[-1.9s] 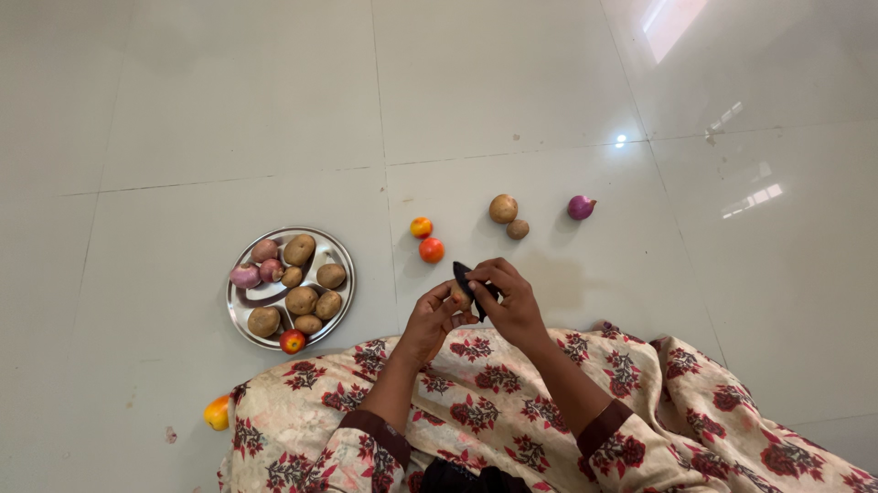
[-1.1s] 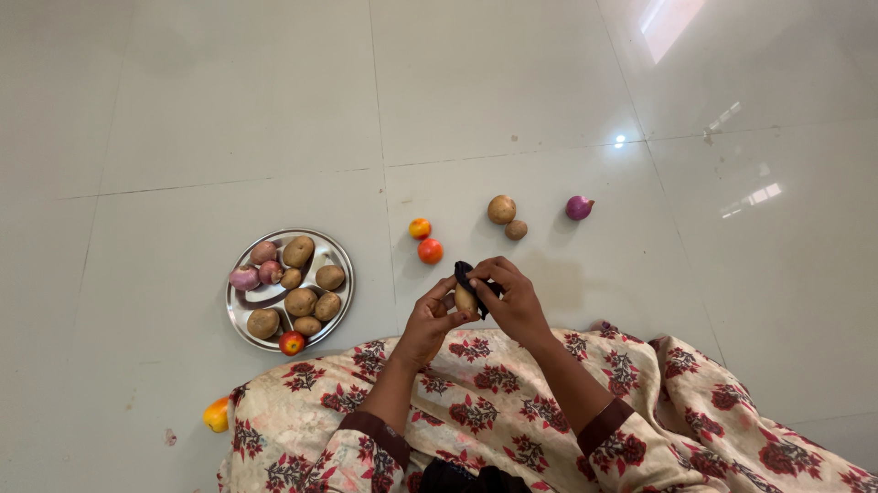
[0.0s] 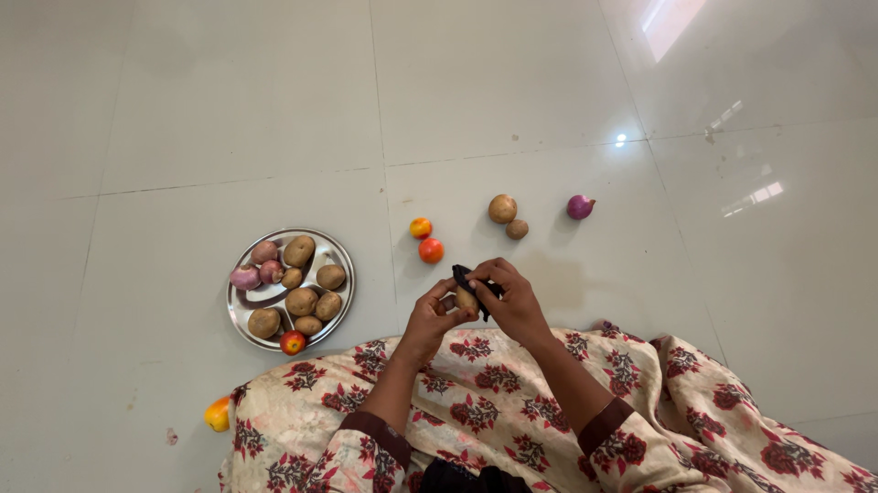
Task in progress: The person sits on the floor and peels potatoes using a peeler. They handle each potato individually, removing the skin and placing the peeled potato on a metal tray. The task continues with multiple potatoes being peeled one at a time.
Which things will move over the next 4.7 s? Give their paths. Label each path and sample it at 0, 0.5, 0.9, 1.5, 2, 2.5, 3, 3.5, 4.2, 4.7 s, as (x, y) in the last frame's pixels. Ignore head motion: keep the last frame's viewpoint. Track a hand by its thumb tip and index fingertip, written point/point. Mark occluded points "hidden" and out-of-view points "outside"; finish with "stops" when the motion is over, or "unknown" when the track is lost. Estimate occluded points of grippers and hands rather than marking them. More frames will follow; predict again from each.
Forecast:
oval brown potato: (466, 299) (453, 284) (468, 299) (452, 285) (468, 297) (452, 284) (470, 300) (456, 289) stops
left hand: (472, 312)/(469, 279) (466, 304)/(459, 271) (475, 318)/(471, 278) (463, 300)/(454, 268) (476, 315)/(468, 275) (460, 299)/(450, 269) (477, 318)/(471, 279) (469, 308)/(456, 270) (460, 302)/(441, 266) (467, 306)/(452, 268)

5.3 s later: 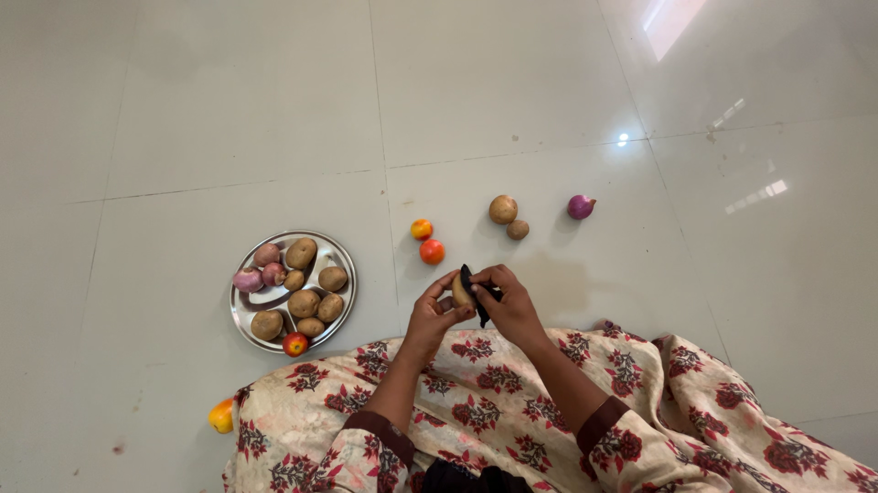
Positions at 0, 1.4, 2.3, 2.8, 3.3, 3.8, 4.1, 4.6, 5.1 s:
oval brown potato: (462, 292) (448, 281) (462, 293) (461, 292) (452, 285) (453, 287) stops

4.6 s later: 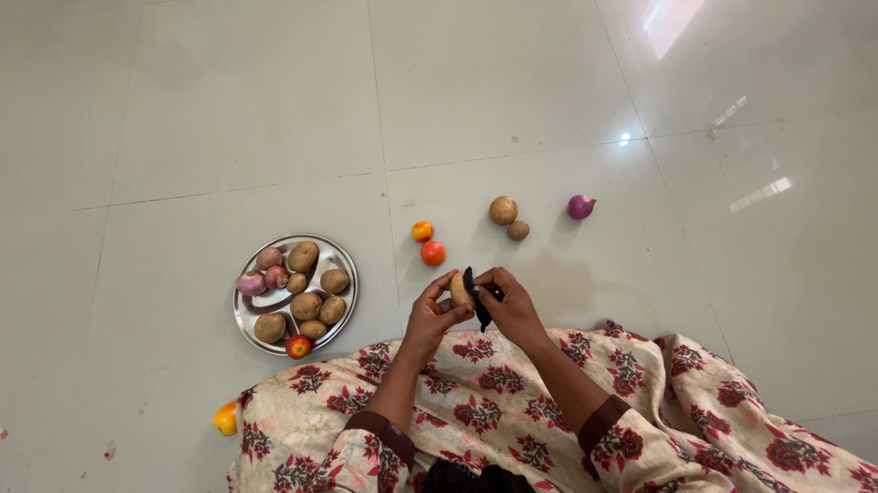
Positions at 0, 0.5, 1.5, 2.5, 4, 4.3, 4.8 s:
left hand: (468, 307)/(458, 270) (467, 306)/(456, 271) (469, 308)/(459, 272) (461, 300)/(444, 267) (461, 300)/(446, 268) (452, 289)/(448, 271) (458, 297)/(457, 272)

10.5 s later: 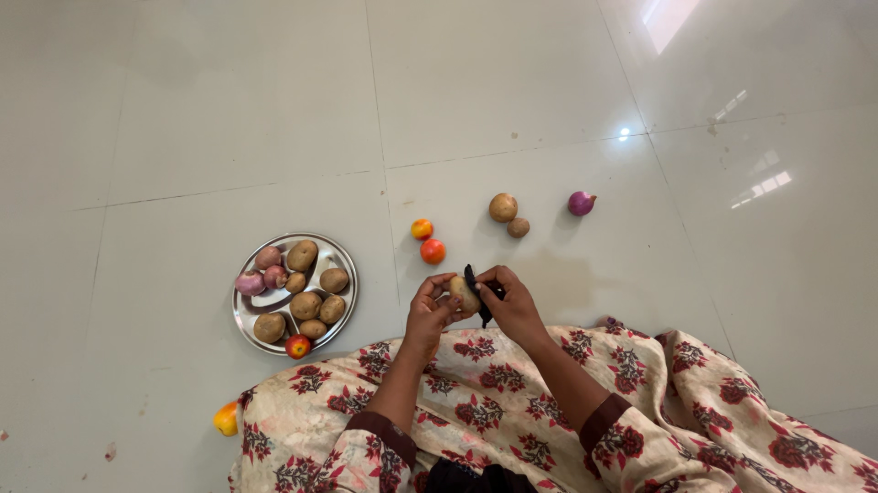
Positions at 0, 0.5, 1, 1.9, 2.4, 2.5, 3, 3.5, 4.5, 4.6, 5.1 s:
oval brown potato: (464, 293) (451, 282) (475, 304) (474, 306) (447, 282) (448, 283) (473, 306) (448, 280) (456, 287) (462, 294) (448, 278)
left hand: (460, 295)/(456, 276) (450, 287)/(441, 272) (469, 305)/(470, 284) (468, 305)/(469, 286) (446, 286)/(437, 273) (446, 286)/(440, 270) (465, 302)/(467, 283) (448, 287)/(442, 270) (457, 293)/(455, 273) (462, 296)/(460, 275) (446, 285)/(442, 266)

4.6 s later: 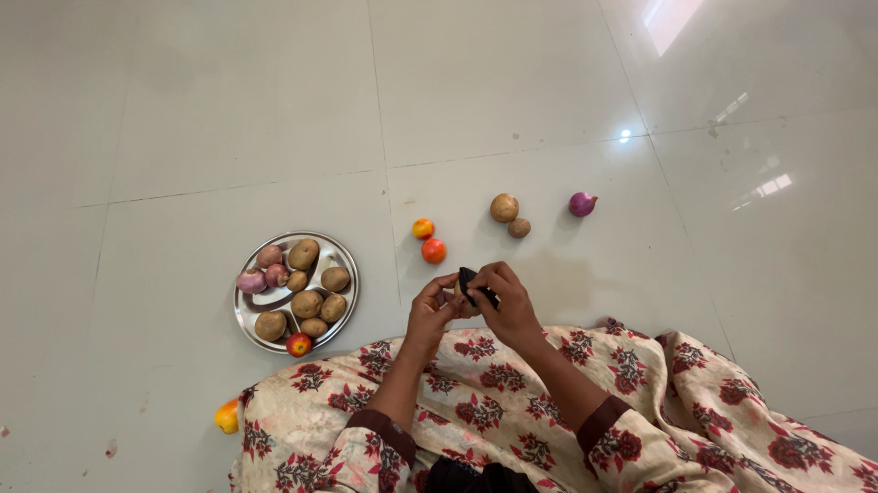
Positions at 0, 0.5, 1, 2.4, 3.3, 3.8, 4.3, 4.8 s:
oval brown potato: (462, 294) (449, 278) (470, 304) (446, 279) (462, 294) (449, 277) (464, 298) (446, 278)
left hand: (463, 296)/(461, 275) (446, 285)/(443, 266) (470, 301)/(468, 284) (443, 286)/(434, 271) (459, 289)/(459, 269) (445, 281)/(445, 266) (461, 294)/(462, 274) (444, 282)/(440, 271)

